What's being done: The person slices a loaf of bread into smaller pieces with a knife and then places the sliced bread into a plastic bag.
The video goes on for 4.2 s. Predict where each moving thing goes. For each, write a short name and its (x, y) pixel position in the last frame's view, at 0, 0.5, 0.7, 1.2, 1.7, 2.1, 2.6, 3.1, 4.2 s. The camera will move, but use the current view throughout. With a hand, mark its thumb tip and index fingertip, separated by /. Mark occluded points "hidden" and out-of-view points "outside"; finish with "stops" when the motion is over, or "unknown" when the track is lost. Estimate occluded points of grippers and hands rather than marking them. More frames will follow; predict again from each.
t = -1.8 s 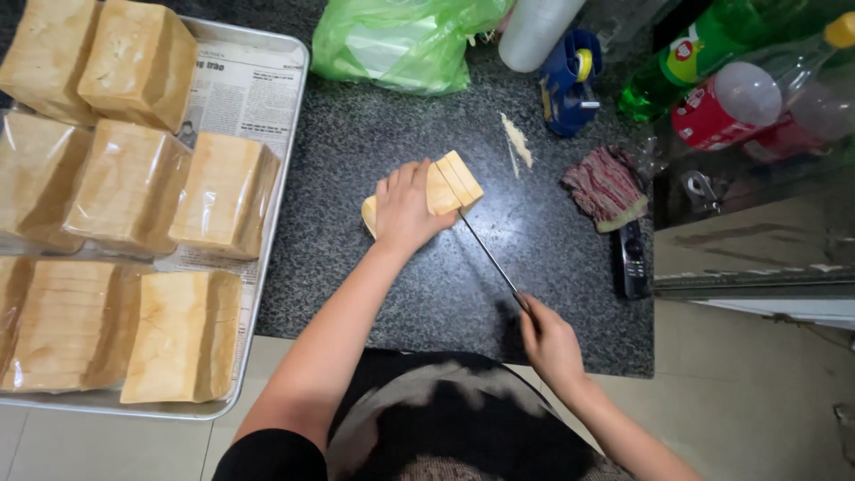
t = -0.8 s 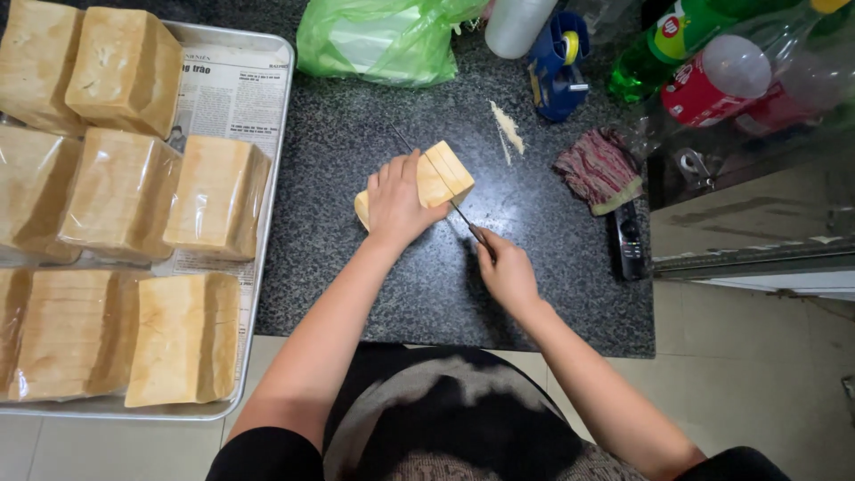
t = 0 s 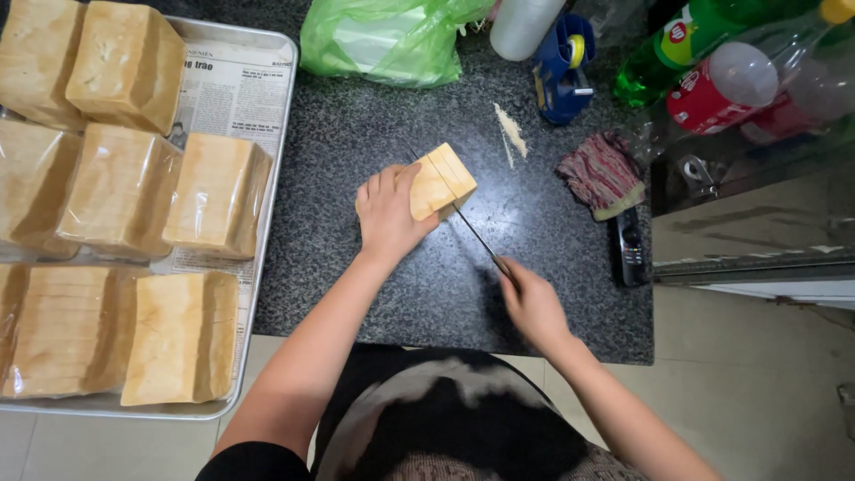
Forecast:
long bread knife: (472, 230) (447, 198) (478, 243) (451, 205) (450, 206) (489, 258) (472, 237) (447, 202) (460, 228)
right hand: (503, 278)/(499, 259) (481, 250)/(481, 233) (512, 301)/(512, 282) (484, 257)/(485, 241) (483, 260)/(482, 245) (523, 316)/(522, 297) (500, 287)/(501, 271) (480, 253)/(478, 237) (497, 287)/(486, 262)

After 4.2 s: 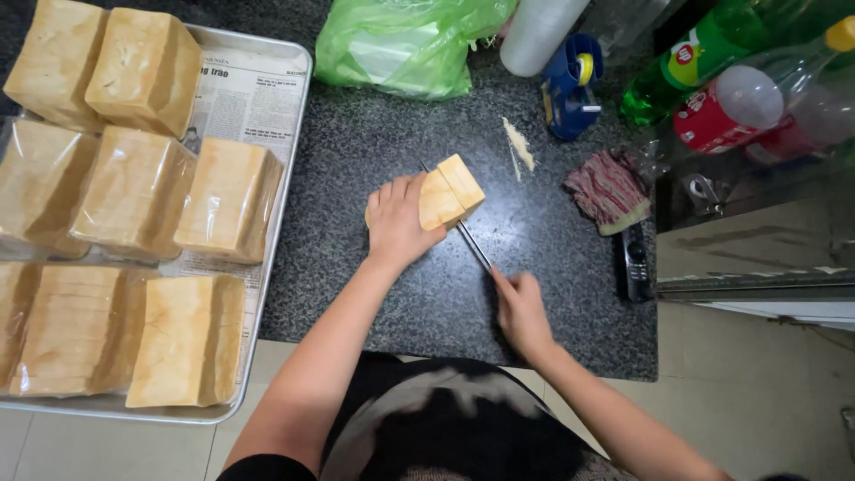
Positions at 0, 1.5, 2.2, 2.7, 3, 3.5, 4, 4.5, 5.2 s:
long bread knife: (466, 235) (511, 165) (469, 194) (474, 235) (479, 240) (479, 251) (446, 206) (436, 201) (447, 204)
right hand: (503, 295)/(492, 269) (533, 257)/(543, 227) (509, 267)/(513, 244) (516, 301)/(519, 281) (521, 304)/(522, 284) (515, 312)/(515, 290) (481, 262)/(483, 243) (468, 250)/(470, 231) (482, 261)/(482, 242)

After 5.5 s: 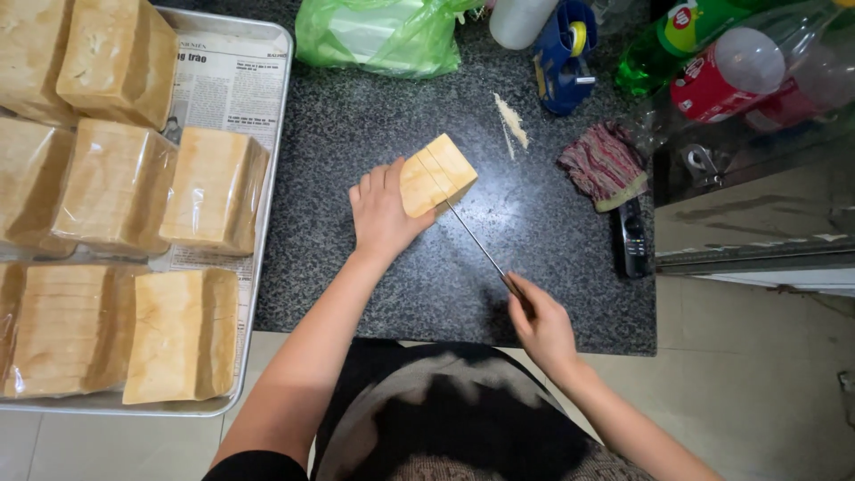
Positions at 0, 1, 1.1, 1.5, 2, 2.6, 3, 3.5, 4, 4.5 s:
long bread knife: (480, 244) (450, 203) (474, 233) (437, 191) (462, 220) (457, 217) (481, 251) (447, 209) (430, 194) (443, 212)
right hand: (509, 295)/(509, 274) (483, 253)/(482, 233) (505, 285)/(505, 264) (470, 237)/(468, 216) (489, 263)/(488, 242) (487, 263)/(487, 243) (509, 296)/(509, 278) (479, 260)/(478, 239) (466, 243)/(466, 225) (477, 259)/(478, 244)

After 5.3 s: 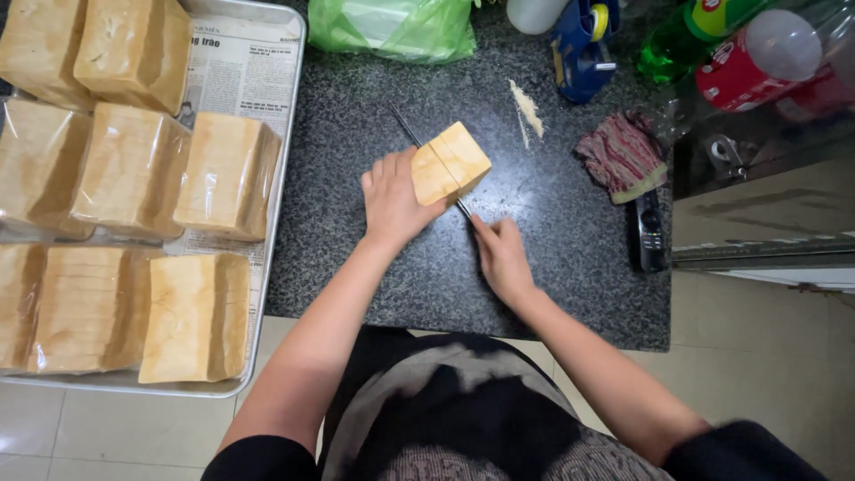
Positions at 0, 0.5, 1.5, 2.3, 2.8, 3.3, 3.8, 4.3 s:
long bread knife: (444, 183) (445, 172) (464, 175) (481, 222) (466, 206) (437, 169) (436, 171) (471, 220)
right hand: (478, 237)/(471, 214) (478, 230)/(472, 209) (504, 239)/(509, 216) (522, 286)/(522, 262) (509, 276)/(509, 253) (471, 218)/(469, 199) (473, 228)/(476, 215) (507, 275)/(522, 263)

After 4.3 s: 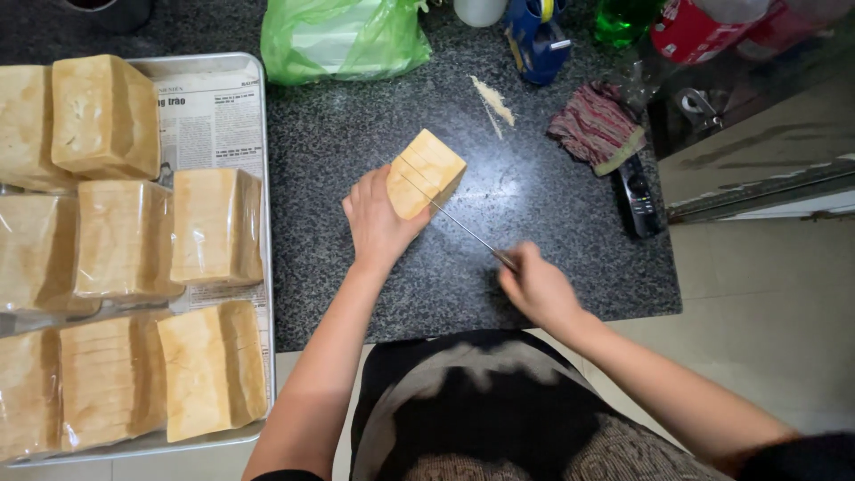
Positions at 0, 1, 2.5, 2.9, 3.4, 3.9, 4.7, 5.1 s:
long bread knife: (457, 223) (445, 217) (481, 250) (426, 197) (428, 198) (452, 222) (422, 199) (450, 222)
left hand: (426, 210)/(386, 165) (427, 212)/(386, 167) (422, 225)/(369, 180) (412, 232)/(348, 192) (410, 237)/(367, 201) (410, 238)/(373, 208) stops
right hand: (503, 270)/(516, 254) (494, 267)/(502, 256) (524, 294)/(526, 282) (470, 245)/(475, 233) (473, 248)/(481, 238) (497, 271)/(501, 257) (465, 243)/(469, 234) (494, 269)/(496, 257)

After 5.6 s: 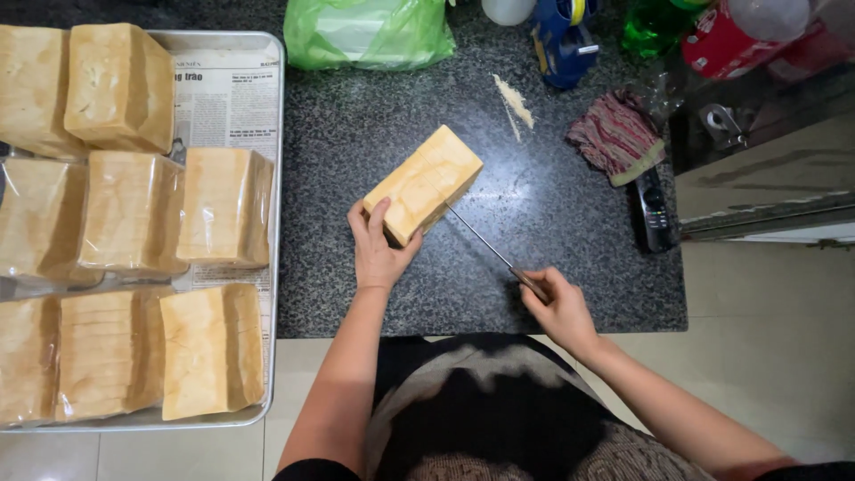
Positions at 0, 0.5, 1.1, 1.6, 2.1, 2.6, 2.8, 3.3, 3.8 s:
long bread knife: (482, 242) (457, 217) (447, 209) (434, 195) (456, 218) (486, 247) (444, 208) (470, 235) (478, 241)
right hand: (524, 289)/(525, 278) (497, 266)/(501, 256) (488, 256)/(492, 246) (473, 242)/(478, 234) (495, 266)/(500, 256) (526, 296)/(529, 285) (482, 252)/(485, 242) (509, 282)/(512, 272) (514, 291)/(517, 278)

